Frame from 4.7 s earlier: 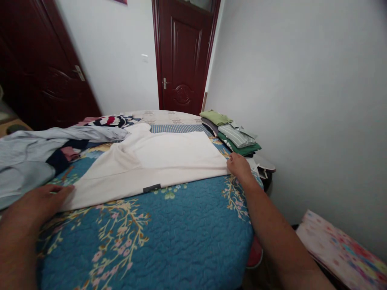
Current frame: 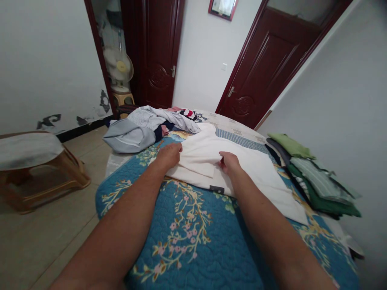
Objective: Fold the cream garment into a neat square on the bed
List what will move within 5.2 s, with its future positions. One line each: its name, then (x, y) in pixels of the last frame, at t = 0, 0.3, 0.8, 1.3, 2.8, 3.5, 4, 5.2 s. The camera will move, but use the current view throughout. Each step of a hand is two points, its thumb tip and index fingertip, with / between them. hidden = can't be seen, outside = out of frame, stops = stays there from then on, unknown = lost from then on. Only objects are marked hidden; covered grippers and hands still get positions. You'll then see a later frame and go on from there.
left hand: (177, 152)/(180, 152) (196, 170)/(201, 165) (195, 157)/(197, 158) (192, 166)/(185, 172) (180, 161)/(183, 157) (175, 156)/(180, 155) (197, 167)/(199, 158) (192, 168)/(179, 153)
right hand: (219, 151)/(220, 150) (221, 159)/(219, 150) (217, 156)/(212, 153) (221, 172)/(217, 170) (219, 172)/(213, 167) (215, 160)/(213, 158) (195, 176)/(200, 163) (277, 190)/(283, 186)

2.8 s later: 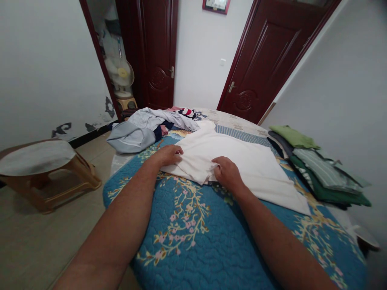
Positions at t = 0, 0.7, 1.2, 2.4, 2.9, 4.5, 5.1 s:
left hand: (179, 158)/(182, 155) (175, 154)/(180, 153) (196, 163)/(198, 155) (191, 165)/(178, 151) (211, 188)/(213, 171) unknown
right hand: (217, 167)/(211, 162) (214, 156)/(213, 154) (194, 172)/(199, 159) (279, 183)/(286, 178) (287, 184)/(288, 182) (320, 213)/(316, 215) (318, 213)/(313, 215)

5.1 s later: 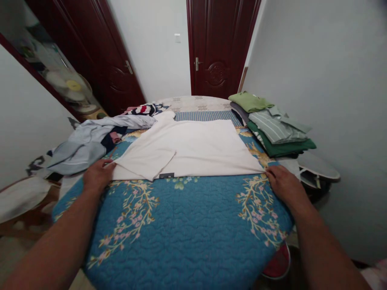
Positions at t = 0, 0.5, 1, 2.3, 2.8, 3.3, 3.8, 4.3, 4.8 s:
left hand: (114, 164)/(111, 163) (109, 163)/(112, 163) (120, 158)/(125, 151) (147, 135)/(147, 135) unknown

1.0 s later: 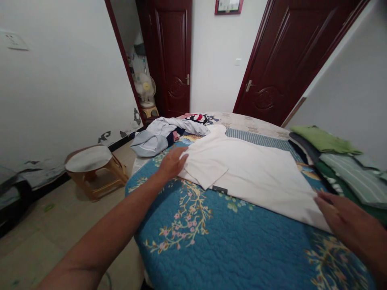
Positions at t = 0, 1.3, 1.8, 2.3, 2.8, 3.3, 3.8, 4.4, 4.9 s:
left hand: (186, 156)/(189, 150) (201, 140)/(200, 140) unknown

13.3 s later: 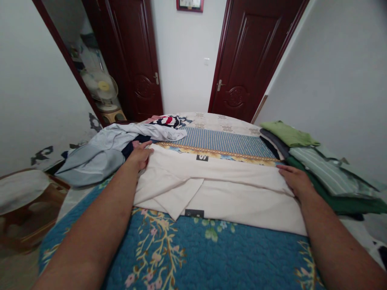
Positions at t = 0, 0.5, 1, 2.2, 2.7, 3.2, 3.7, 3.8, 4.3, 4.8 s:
left hand: (158, 150)/(154, 142) (155, 155)/(156, 143) (167, 172)/(168, 163) (166, 181)/(162, 164) (166, 181)/(161, 164) (177, 166)/(179, 157) (195, 172)/(194, 162) stops

